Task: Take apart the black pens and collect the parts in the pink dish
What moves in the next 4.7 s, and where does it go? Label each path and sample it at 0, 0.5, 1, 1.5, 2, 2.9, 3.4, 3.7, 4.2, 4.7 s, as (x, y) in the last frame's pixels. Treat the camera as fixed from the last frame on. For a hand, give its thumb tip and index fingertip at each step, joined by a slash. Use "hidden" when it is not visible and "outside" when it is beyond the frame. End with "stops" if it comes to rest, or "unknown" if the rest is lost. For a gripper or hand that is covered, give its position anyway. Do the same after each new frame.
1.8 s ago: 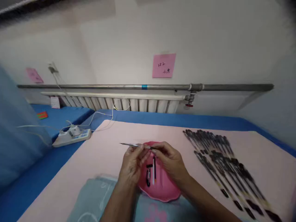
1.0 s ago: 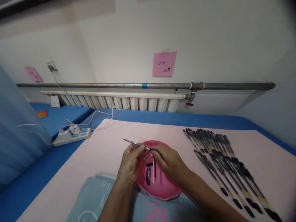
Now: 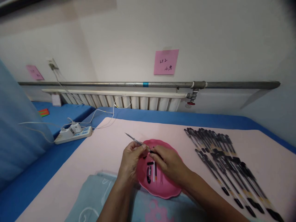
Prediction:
black gel pen: (141, 144) (141, 148) (158, 150) (157, 152) (155, 154) (140, 150) (145, 150) (155, 153) (153, 156) (150, 154)
left hand: (148, 145)/(143, 147) (147, 148)/(147, 143) (160, 147)/(162, 150) (159, 147)/(162, 149) (157, 147)/(157, 153) (143, 140)/(146, 141) (148, 142)/(150, 146) (157, 147)/(159, 153) (156, 149)/(157, 154) (153, 146)/(152, 151)
right hand: (152, 154)/(151, 158) (149, 164)/(145, 168) (170, 133)/(170, 131) (166, 138)/(166, 133) (160, 146)/(159, 141) (168, 156)/(164, 160) (164, 148)/(158, 148) (167, 137)/(165, 134) (163, 143)/(161, 141) (163, 138)/(153, 141)

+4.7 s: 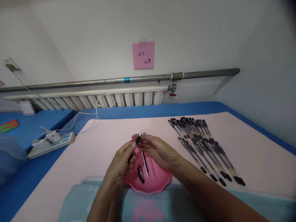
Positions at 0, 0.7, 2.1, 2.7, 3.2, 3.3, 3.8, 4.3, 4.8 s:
black gel pen: (133, 151) (135, 152) (124, 145) (138, 147) (135, 149) (135, 149) (144, 152) (242, 160) (237, 167)
clear pen cap with black clip: (141, 175) (141, 175) (133, 167) (149, 130) (142, 138) (142, 138) (147, 136) hidden hidden
left hand: (136, 142)/(137, 147) (139, 144)/(140, 149) (127, 141)/(130, 143) (139, 146)/(141, 149) (139, 146)/(141, 148) (139, 146)/(141, 148) (146, 148)/(149, 145) (137, 151)/(136, 144) (108, 156)/(111, 148)
right hand: (143, 133)/(135, 137) (142, 138)/(138, 138) (138, 164)/(134, 167) (148, 131)/(150, 133) (142, 139)/(143, 140) (142, 140)/(142, 140) (144, 160)/(143, 160) (244, 164)/(244, 169) (259, 169)/(246, 166)

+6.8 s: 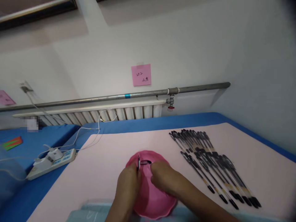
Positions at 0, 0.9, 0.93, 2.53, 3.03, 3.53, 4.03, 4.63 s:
black ink pen refill: (139, 165) (117, 156) (117, 157) (118, 157) (120, 157) (126, 158) (118, 158) (115, 158)
clear pen barrel: hidden (137, 167) (136, 167) (122, 162) (124, 161) (129, 162) (122, 160) (119, 159)
small silver pen tip cone: (153, 169) (153, 169) (153, 169) (153, 169) (153, 169) (145, 168) (136, 168) (141, 161)
left hand: (140, 169)/(141, 173) (121, 154)/(118, 156) (121, 154)/(118, 156) (123, 158)/(122, 155) (125, 159)/(124, 156) (129, 160)/(128, 156) (125, 158)/(122, 156) (121, 157)/(119, 157)

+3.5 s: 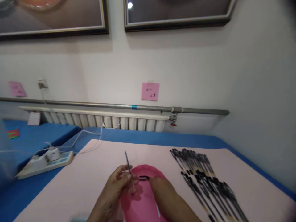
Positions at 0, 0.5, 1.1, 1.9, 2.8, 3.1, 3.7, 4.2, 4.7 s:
black ink pen refill: (129, 170) (123, 168) (119, 168) (141, 178) (139, 181) (139, 182) (121, 171) stops
clear pen barrel: (131, 176) (125, 172) (122, 171) (141, 178) (139, 181) (139, 182) (121, 171) (119, 172) (122, 172)
small silver pen tip cone: (144, 186) (137, 184) (143, 176) (151, 165) (149, 171) (150, 169) (144, 200) (144, 200) hidden
left hand: (132, 173)/(130, 169) (129, 170)/(124, 167) (125, 169)/(121, 168) (136, 186)/(140, 183) (138, 180)/(140, 187) (137, 179)/(141, 186) (123, 169)/(125, 168) (121, 168)/(122, 166) (122, 168)/(121, 167)
right hand: (146, 179)/(144, 172) (140, 182)/(139, 185) (143, 181)/(141, 183) (155, 164)/(151, 163) (153, 170)/(150, 167) (153, 166)/(151, 161) (147, 181)/(145, 189) (149, 189)/(145, 198) unknown

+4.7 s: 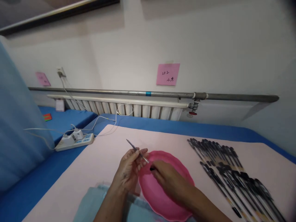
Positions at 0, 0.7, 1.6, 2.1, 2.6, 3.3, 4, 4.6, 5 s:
black ink pen refill: (138, 152) (139, 151) (141, 154) (140, 154) (139, 153) (143, 157) (157, 163) stops
clear pen barrel: (140, 154) (141, 153) (142, 155) (142, 156) (141, 155) (143, 157) (157, 163) stops
small black pen end plug: (151, 169) (154, 162) (155, 162) (155, 164) (152, 165) hidden hidden hidden hidden
left hand: (140, 151)/(139, 150) (144, 150)/(140, 151) (145, 151)/(141, 153) (146, 152)/(141, 154) (144, 151)/(140, 152) (146, 154)/(146, 156) (160, 163)/(158, 170) stops

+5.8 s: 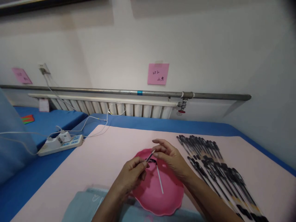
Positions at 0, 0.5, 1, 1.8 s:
black ink pen refill: (146, 162) (145, 162) (136, 156) (142, 161)
clear pen barrel: (146, 162) (145, 162) (136, 156) (142, 161)
clear pen cap with black clip: (152, 161) (152, 161) (148, 161) (158, 148)
small silver pen tip cone: (154, 151) (152, 153) (142, 145) (152, 152)
left hand: (148, 160)/(146, 168) (147, 161)/(145, 169) (136, 157)/(138, 160) (140, 164)/(143, 164)
right hand: (154, 152)/(153, 142) (155, 151)/(154, 142) (151, 164)/(146, 165) (160, 146)/(158, 146)

